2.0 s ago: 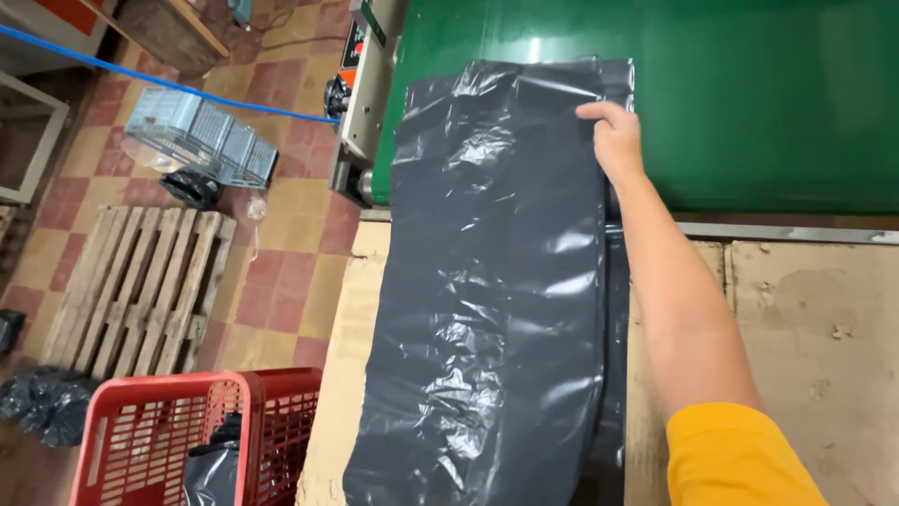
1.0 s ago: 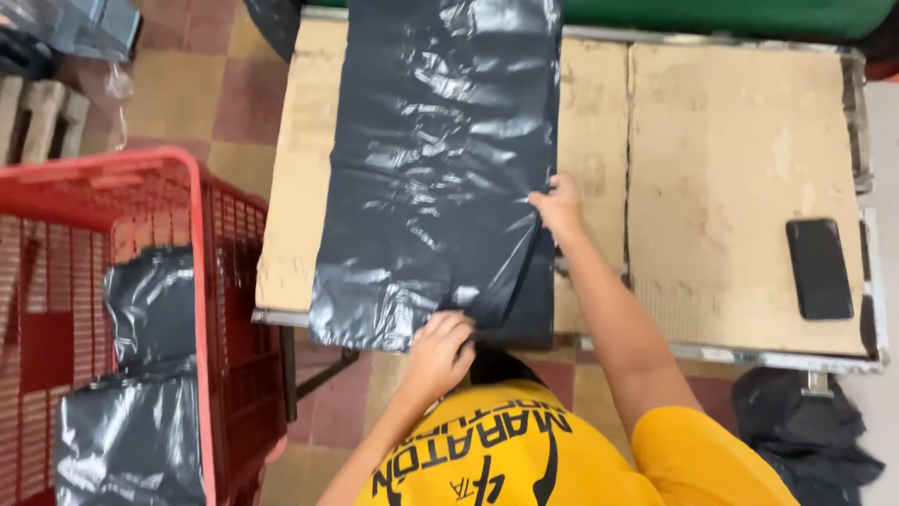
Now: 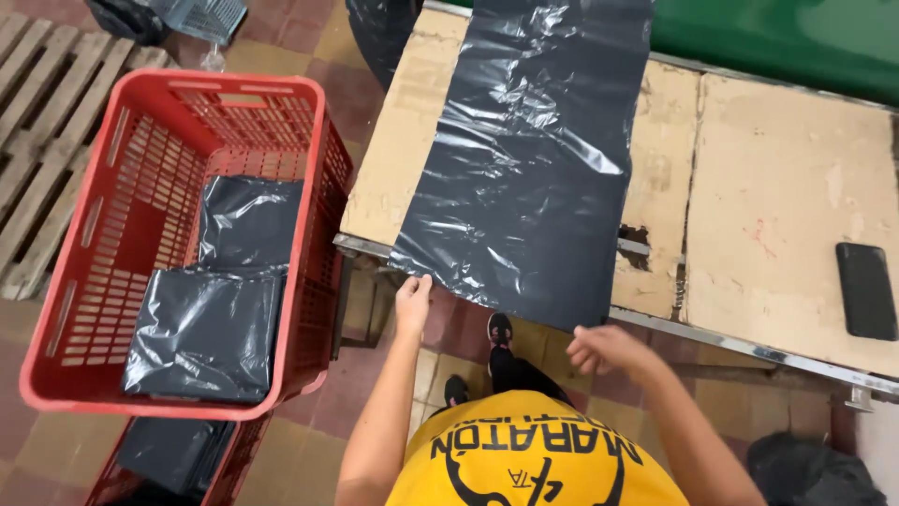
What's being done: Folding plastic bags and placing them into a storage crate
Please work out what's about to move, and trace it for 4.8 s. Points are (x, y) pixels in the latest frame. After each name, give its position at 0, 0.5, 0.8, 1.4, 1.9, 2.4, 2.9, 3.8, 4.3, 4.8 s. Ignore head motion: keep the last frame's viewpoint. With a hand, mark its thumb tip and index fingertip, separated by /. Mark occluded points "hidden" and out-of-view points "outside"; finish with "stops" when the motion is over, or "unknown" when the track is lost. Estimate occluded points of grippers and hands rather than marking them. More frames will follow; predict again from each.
black plastic bag: (534, 119) (540, 108) (530, 166) (566, 173) (530, 186) (530, 181) (523, 211) (521, 223) (525, 242) (570, 245)
left hand: (427, 280)/(430, 290) (397, 256)/(397, 263) (394, 287)/(389, 267) (388, 139)/(393, 116) (444, 148)/(433, 151) (544, 151)/(540, 150) (411, 134)/(454, 147) (467, 263)/(463, 208) (507, 294)/(495, 291) (528, 212)/(511, 210)
right hand: (578, 321)/(575, 340) (579, 307)/(582, 317) (604, 330)/(615, 321) (746, 210)/(736, 194) (613, 106)/(630, 96) (597, 104)/(601, 89) (625, 231)/(618, 218) (565, 209)/(589, 185) (502, 314)/(496, 295) (596, 284)/(587, 294)

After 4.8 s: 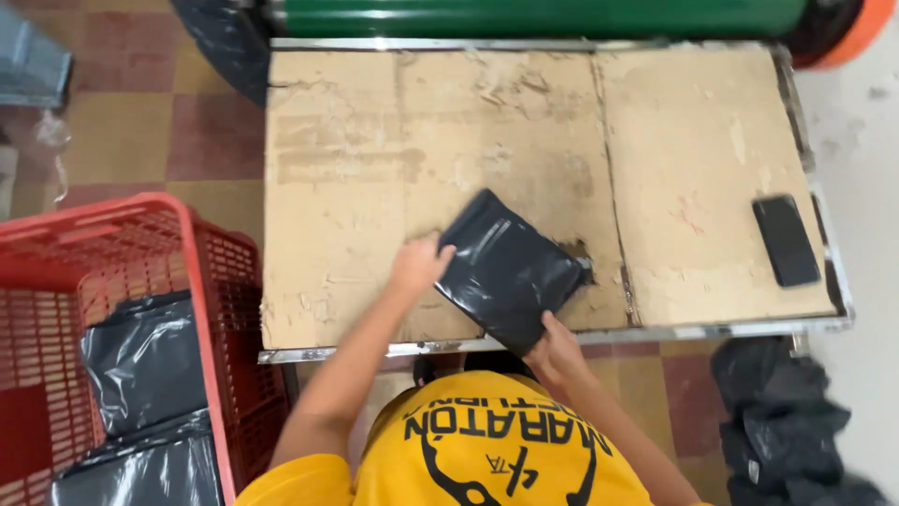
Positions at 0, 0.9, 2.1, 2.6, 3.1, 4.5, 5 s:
black plastic bag: (508, 271) outside hidden hidden hidden hidden hidden
black plastic bag: hidden hidden (563, 257) (563, 257) (563, 257) (541, 227) (539, 218)
left hand: (456, 247)/(439, 246) outside (528, 448)/(525, 401) (567, 395)/(563, 373) (509, 337)/(506, 318) (535, 240)/(553, 239) (536, 234)/(537, 233)
right hand: (544, 307)/(539, 320) (153, 448)/(115, 426) outside outside (494, 489)/(506, 496) unknown

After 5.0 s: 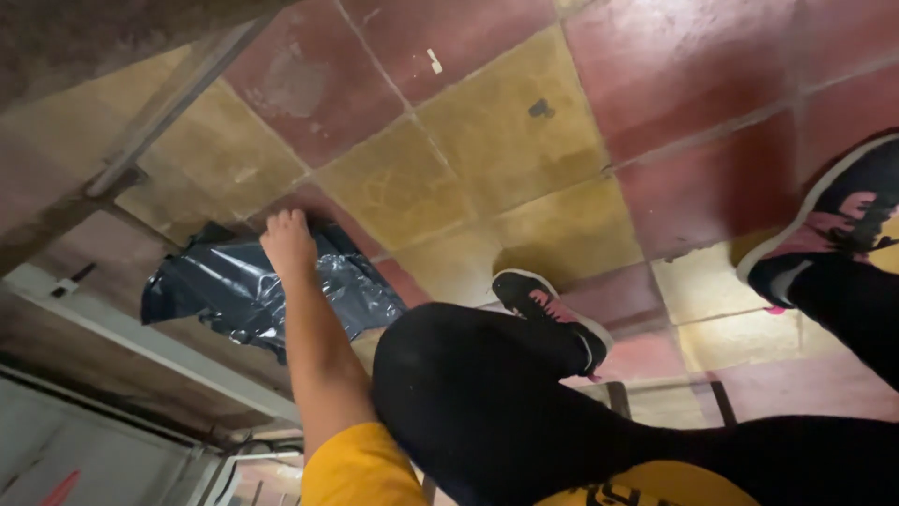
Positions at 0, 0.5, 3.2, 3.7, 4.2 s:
black plastic bag: (267, 288) (208, 335) hidden hidden hidden
left hand: (299, 225)/(296, 222) (129, 404)/(134, 407) unknown

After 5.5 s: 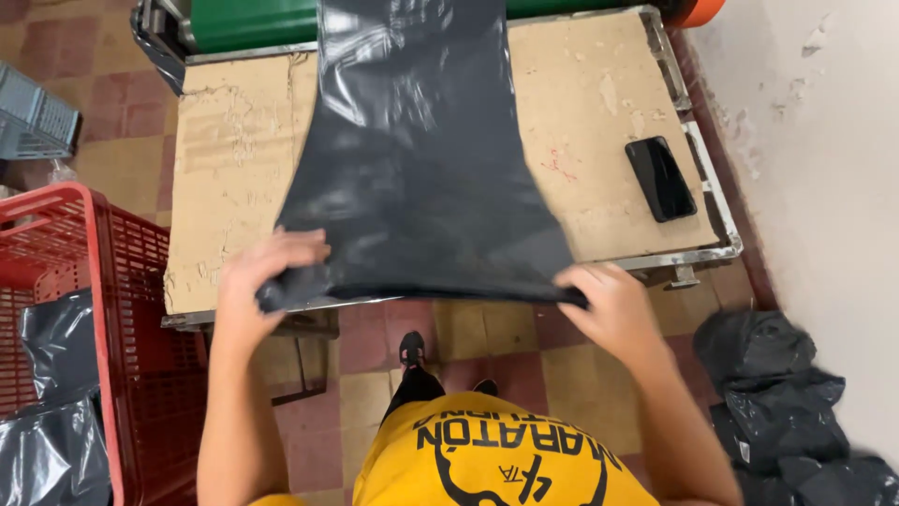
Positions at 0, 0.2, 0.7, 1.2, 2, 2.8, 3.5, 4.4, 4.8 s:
black plastic bag: (419, 141) (434, 221) (417, 152) (439, 171) (432, 211) (435, 218) (439, 195) (460, 226) (470, 217)
left hand: (327, 276)/(331, 266) (302, 372)/(307, 353) (303, 71)/(302, 76) (355, 128)/(336, 112) (308, 171)/(355, 181) (439, 187)/(424, 156) (410, 196)/(395, 166) (426, 203)/(439, 244) (421, 213)/(407, 215)
right hand: (561, 309)/(557, 287) (632, 378)/(613, 354) (530, 48)/(532, 28) (496, 85)/(501, 54) (517, 207)/(503, 208) (479, 175)/(486, 143) (421, 179)/(422, 153) (483, 290)/(474, 292) (578, 223)/(588, 214)

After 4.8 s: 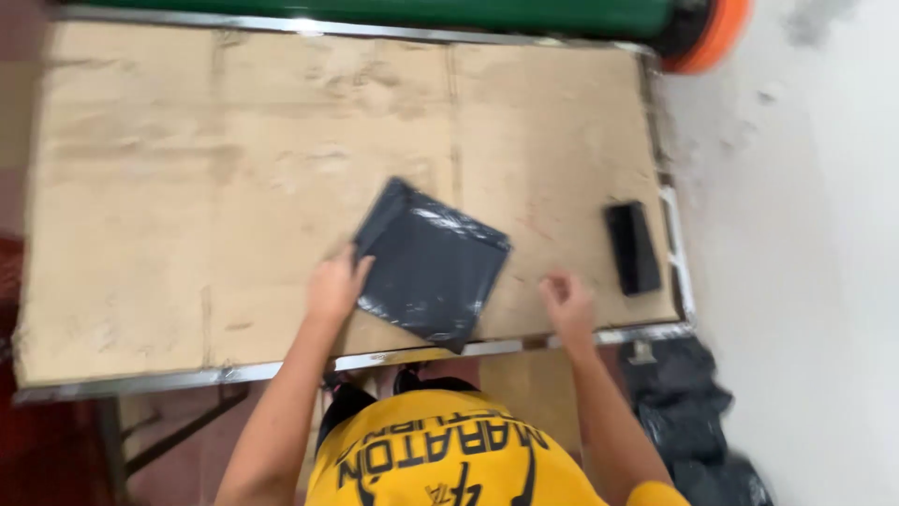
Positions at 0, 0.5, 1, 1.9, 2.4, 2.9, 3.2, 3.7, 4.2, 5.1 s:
left hand: (373, 259)/(356, 256) (369, 243)/(350, 244) (365, 241)/(343, 244) (366, 242)/(349, 238) (588, 300)/(591, 253) (585, 295)/(590, 242) (586, 297)/(589, 242) (585, 297)/(589, 245) (586, 302)/(589, 246) (465, 241)/(465, 207)
right hand: (544, 283)/(555, 273) (599, 242)/(656, 220) (615, 271)/(679, 252) (610, 264)/(657, 253) (668, 257)/(645, 235) (647, 265)/(649, 236) (652, 264)/(650, 234) (666, 268)/(650, 237) (657, 264)/(646, 238) (607, 268)/(633, 252)

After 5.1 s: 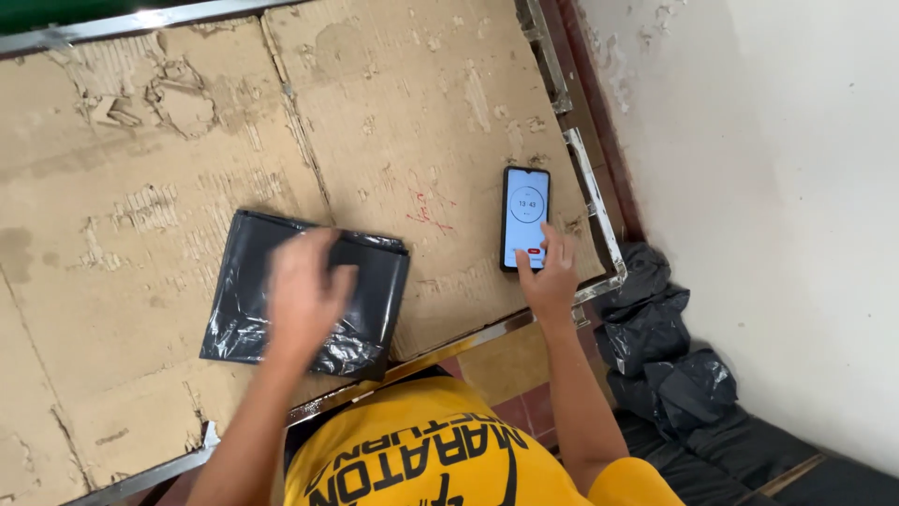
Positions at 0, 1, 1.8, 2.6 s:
black plastic bag: (306, 295) (182, 404) outside outside
black smartphone: (525, 219) (434, 298) hidden hidden
left hand: (347, 273)/(334, 235) (95, 425)/(58, 402) outside outside
right hand: (520, 250)/(544, 226) (223, 354)/(236, 327) outside outside

